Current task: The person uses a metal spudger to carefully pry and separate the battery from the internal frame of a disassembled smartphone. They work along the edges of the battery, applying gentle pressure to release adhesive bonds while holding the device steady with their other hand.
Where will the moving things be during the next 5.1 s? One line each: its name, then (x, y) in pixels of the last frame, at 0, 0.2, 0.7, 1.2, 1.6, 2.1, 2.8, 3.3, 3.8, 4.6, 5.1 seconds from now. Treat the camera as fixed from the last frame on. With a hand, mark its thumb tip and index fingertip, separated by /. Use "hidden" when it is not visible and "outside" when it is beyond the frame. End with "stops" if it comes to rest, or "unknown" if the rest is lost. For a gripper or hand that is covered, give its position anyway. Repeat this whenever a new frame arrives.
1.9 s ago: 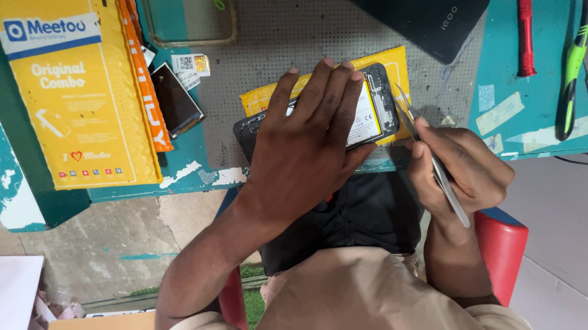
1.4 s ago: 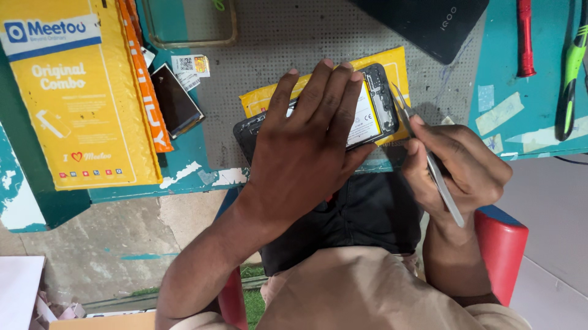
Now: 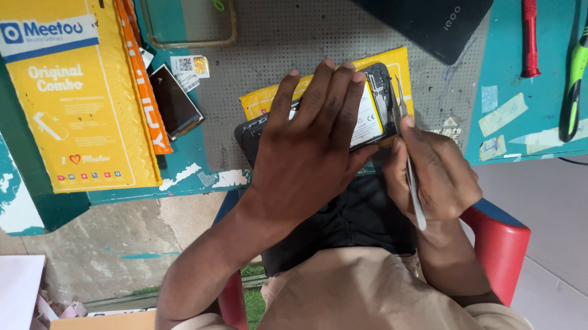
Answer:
metal tweezers: (409, 154) (406, 154) (410, 155) (468, 141) (513, 133) (530, 146) (457, 153) stops
left hand: (380, 145)/(355, 78) (378, 146)/(354, 77) (377, 149)/(352, 81) (379, 152)/(362, 81) (415, 96)/(416, 87) (416, 91)/(410, 88) (403, 83)/(402, 68) (401, 55)/(391, 52) (390, 48)/(380, 43) (363, 12)/(358, 1) (377, 2)/(354, 22)
right hand: (402, 133)/(407, 119) (399, 134)/(406, 116) (408, 129)/(414, 109) (455, 119)/(469, 95) (504, 124)/(509, 94) (510, 146)/(521, 106) (401, 156)/(421, 148) (394, 152)/(418, 148) stops

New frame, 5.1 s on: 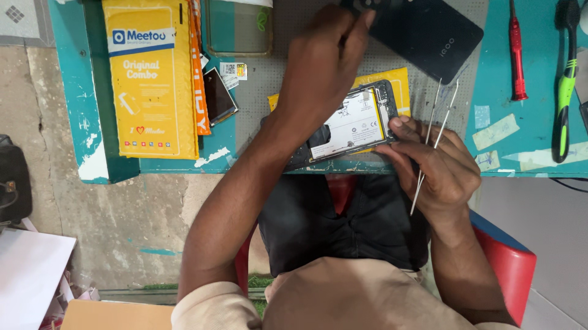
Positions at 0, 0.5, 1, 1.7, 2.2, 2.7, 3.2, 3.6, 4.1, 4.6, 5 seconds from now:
metal tweezers: (431, 147) (473, 148) (461, 151) (416, 143) (414, 136) (420, 126) (427, 124) (428, 133) (426, 131) (425, 128) (434, 133)
left hand: (368, 26)/(352, 41) (331, 81)/(340, 52) (371, 158)/(349, 84) (366, 138)/(353, 76) (364, 134)/(350, 76) (364, 137)/(349, 76) (365, 140)/(349, 80) (366, 144)/(348, 79) stops
right hand: (378, 145)/(397, 143) (451, 166)/(435, 136) (471, 146)/(455, 122) (408, 125)/(418, 110) (402, 121)/(414, 108) (406, 110)/(414, 95) (419, 108)/(420, 94) (419, 115)/(421, 100) (414, 114)/(416, 98) (413, 112)/(415, 98) (426, 116)/(426, 101)

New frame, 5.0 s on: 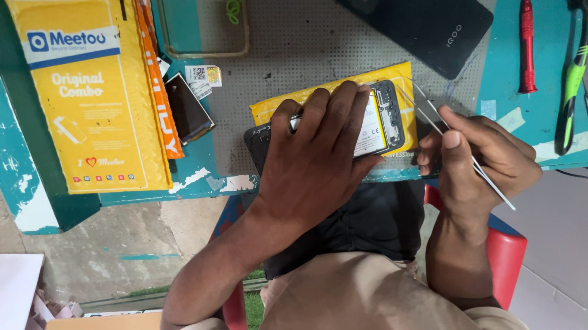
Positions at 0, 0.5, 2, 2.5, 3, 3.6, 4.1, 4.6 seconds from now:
metal tweezers: (457, 147) (444, 146) (450, 150) (448, 152) (446, 154) (441, 152) (452, 151) (458, 156)
left hand: (378, 158)/(359, 92) (377, 160)/(358, 92) (383, 168)/(368, 97) stops
right hand: (449, 128)/(445, 109) (435, 124)/(435, 107) (442, 131)/(439, 116) (438, 135)/(435, 119) (434, 133)/(432, 121) (428, 133)/(428, 119) (438, 134)/(435, 118) (451, 139)/(445, 120)

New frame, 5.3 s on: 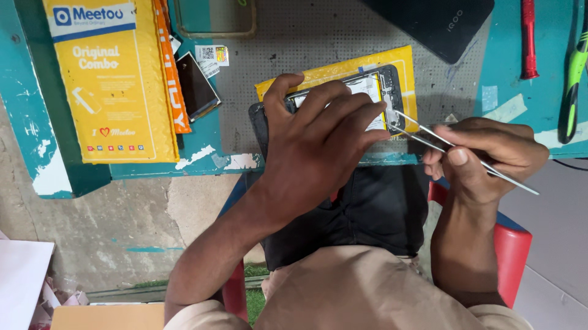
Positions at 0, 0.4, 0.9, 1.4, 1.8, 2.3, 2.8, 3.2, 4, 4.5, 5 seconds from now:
metal tweezers: (462, 154) (463, 159) (455, 134) (444, 125) (446, 122) (445, 120) (469, 131) (463, 156) (472, 114) (433, 154) (388, 201)
opened smartphone with exposed battery: (327, 112) (327, 112) (327, 112) (327, 112) (327, 112) (327, 112) (327, 112) (327, 112) (327, 112) (334, 104) (342, 82)
small yellow padded envelope: (336, 101) (336, 101) (336, 101) (336, 101) (336, 101) (336, 101) (336, 101) (336, 101) (336, 101) (347, 104) (347, 92)
left hand: (384, 139)/(378, 110) (363, 133)/(366, 130) (326, 97)/(330, 80) (372, 155)/(347, 65) (369, 142)/(350, 61) (371, 146)/(347, 63) (371, 152)/(347, 63) (384, 147)/(377, 124) (314, 174)/(294, 116) (294, 147)/(291, 70) (302, 81)/(292, 41)
right hand: (455, 146)/(447, 125) (459, 155)/(450, 131) (444, 109)/(443, 97) (434, 107)/(434, 93) (432, 106)/(432, 91) (431, 99)/(429, 89) (452, 110)/(445, 99) (451, 153)/(445, 129) (445, 122)/(441, 91) (388, 161)/(416, 148) (356, 217)/(369, 207)

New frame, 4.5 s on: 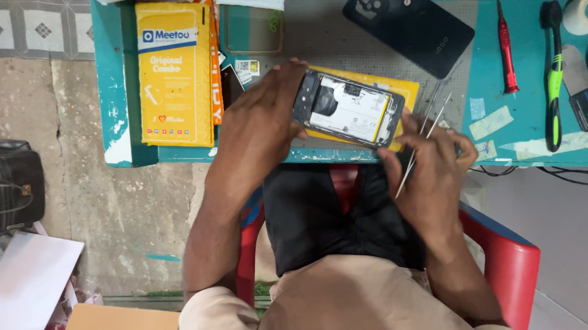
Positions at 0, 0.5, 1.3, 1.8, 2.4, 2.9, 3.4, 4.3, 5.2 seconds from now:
metal tweezers: (418, 144) (382, 188) (421, 147) (413, 179) (399, 176) (400, 165) (397, 154) (400, 145) (412, 144)
opened smartphone with exposed battery: (338, 107) (345, 88) (342, 75) stops
small yellow padded envelope: (349, 108) (350, 98) (348, 85) stops
left hand: (301, 133)/(299, 66) (310, 81)/(302, 48) (359, 139)/(320, 105) (356, 136)/(320, 99) (356, 138)/(345, 107) (356, 137)/(347, 105) (355, 136)/(347, 105) (355, 138)/(346, 106) (370, 135)/(344, 52)
right hand: (381, 151)/(403, 138) (354, 204)/(364, 192) (421, 146)/(427, 126) (412, 169)/(416, 158) (399, 161)/(403, 150) (400, 151)/(403, 144) (397, 140)/(399, 129) (397, 133)/(398, 121) (407, 138)/(412, 128)

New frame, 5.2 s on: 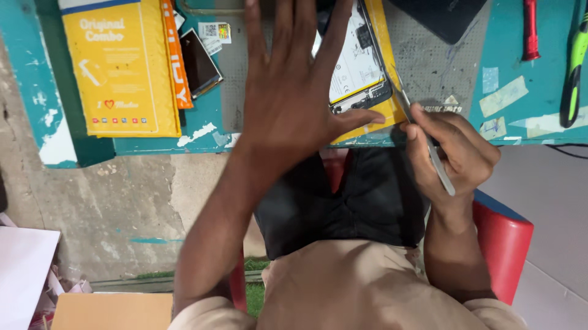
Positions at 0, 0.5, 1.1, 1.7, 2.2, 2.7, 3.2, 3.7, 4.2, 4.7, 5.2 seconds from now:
metal tweezers: (418, 128) (423, 156) (416, 139) (429, 153) (425, 147) (428, 150) (427, 146) (422, 130) (421, 133) (417, 121) (423, 125)
opened smartphone with exposed battery: (338, 44) (348, 56) stops
left hand: (370, 119)/(340, 14) (387, 112)/(368, 30) (383, 108)/(374, 28) (385, 109)/(371, 28) (384, 109)/(371, 28) (384, 109)/(369, 28) (384, 108)/(370, 27) (382, 110)/(369, 27) (382, 113)/(370, 28) (384, 111)/(371, 29) (380, 113)/(365, 30)
right hand: (413, 121)/(419, 110) (419, 143)/(424, 132) (413, 132)/(419, 122) (427, 146)/(432, 134) (420, 137)/(427, 128) (423, 142)/(429, 131) (422, 133)/(427, 121) (415, 114)/(419, 103) (415, 118)/(422, 104) (411, 106)/(418, 91) (416, 111)/(421, 95)

